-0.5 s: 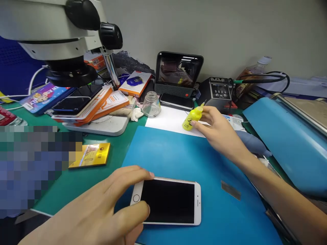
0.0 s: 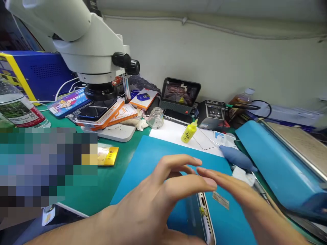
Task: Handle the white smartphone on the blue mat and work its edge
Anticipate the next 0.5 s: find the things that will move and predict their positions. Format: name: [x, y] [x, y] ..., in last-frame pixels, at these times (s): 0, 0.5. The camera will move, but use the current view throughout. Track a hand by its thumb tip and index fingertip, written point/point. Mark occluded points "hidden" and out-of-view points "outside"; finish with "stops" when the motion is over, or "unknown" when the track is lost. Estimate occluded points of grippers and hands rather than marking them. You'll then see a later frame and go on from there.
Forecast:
white smartphone: [202, 216] [232, 221]
left hand: outside/[218, 187] outside/[249, 210]
right hand: [238, 240]/[211, 174] [238, 237]/[240, 189]

